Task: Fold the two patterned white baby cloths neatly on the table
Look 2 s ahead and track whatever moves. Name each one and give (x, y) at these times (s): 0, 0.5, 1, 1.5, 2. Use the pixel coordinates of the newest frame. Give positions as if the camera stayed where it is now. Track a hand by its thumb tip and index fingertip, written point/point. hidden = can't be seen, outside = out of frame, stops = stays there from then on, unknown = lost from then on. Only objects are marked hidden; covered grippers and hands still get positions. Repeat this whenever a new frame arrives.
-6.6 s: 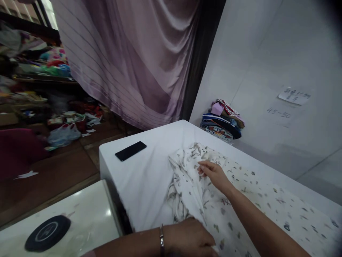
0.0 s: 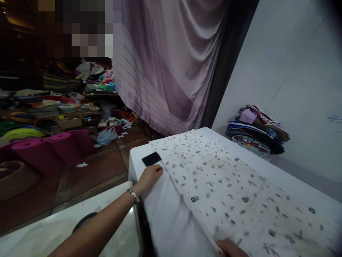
left hand: (161, 172)/(163, 173) (179, 172)/(179, 178) (175, 170)/(172, 169) (173, 170)/(170, 169) (170, 165)/(167, 165)

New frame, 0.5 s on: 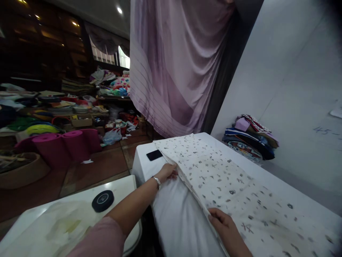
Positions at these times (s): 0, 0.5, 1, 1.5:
left hand: (177, 165)/(177, 170) (174, 163)/(171, 163) (172, 163)/(169, 164) (170, 159)/(167, 160)
right hand: (208, 214)/(203, 216) (207, 223)/(201, 212) (203, 232)/(195, 218) (202, 234)/(194, 219)

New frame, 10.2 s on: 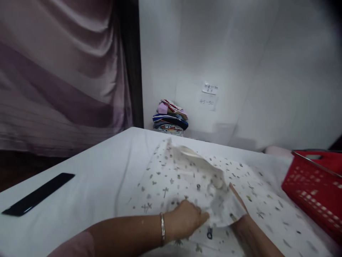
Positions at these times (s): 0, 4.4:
right hand: (226, 184)/(212, 187) outside

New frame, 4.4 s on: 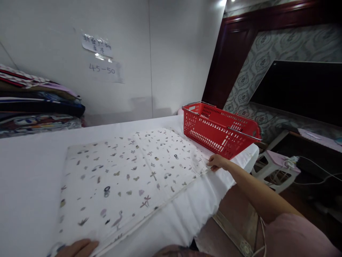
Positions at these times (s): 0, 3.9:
patterned white baby cloth: (134, 171) (141, 179)
right hand: (205, 166)/(209, 164) (210, 162)/(210, 155)

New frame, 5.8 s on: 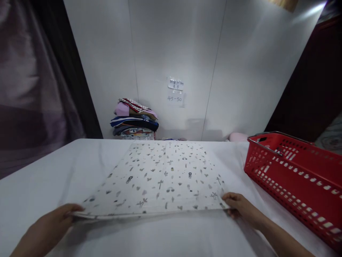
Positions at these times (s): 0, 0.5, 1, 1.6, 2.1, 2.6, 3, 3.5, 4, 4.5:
patterned white baby cloth: (163, 178) (156, 198) (158, 200) (152, 195) (157, 192) (161, 190) (163, 189) (160, 189) (159, 192) (161, 193)
right hand: (224, 196)/(224, 197) (234, 238)/(234, 240) (235, 250)/(230, 248) (227, 199)/(224, 201) (225, 206)/(225, 207) (226, 206)/(224, 208) (224, 209)/(220, 209) (225, 203)/(224, 205) (226, 202)/(223, 204) (230, 203)/(232, 205)

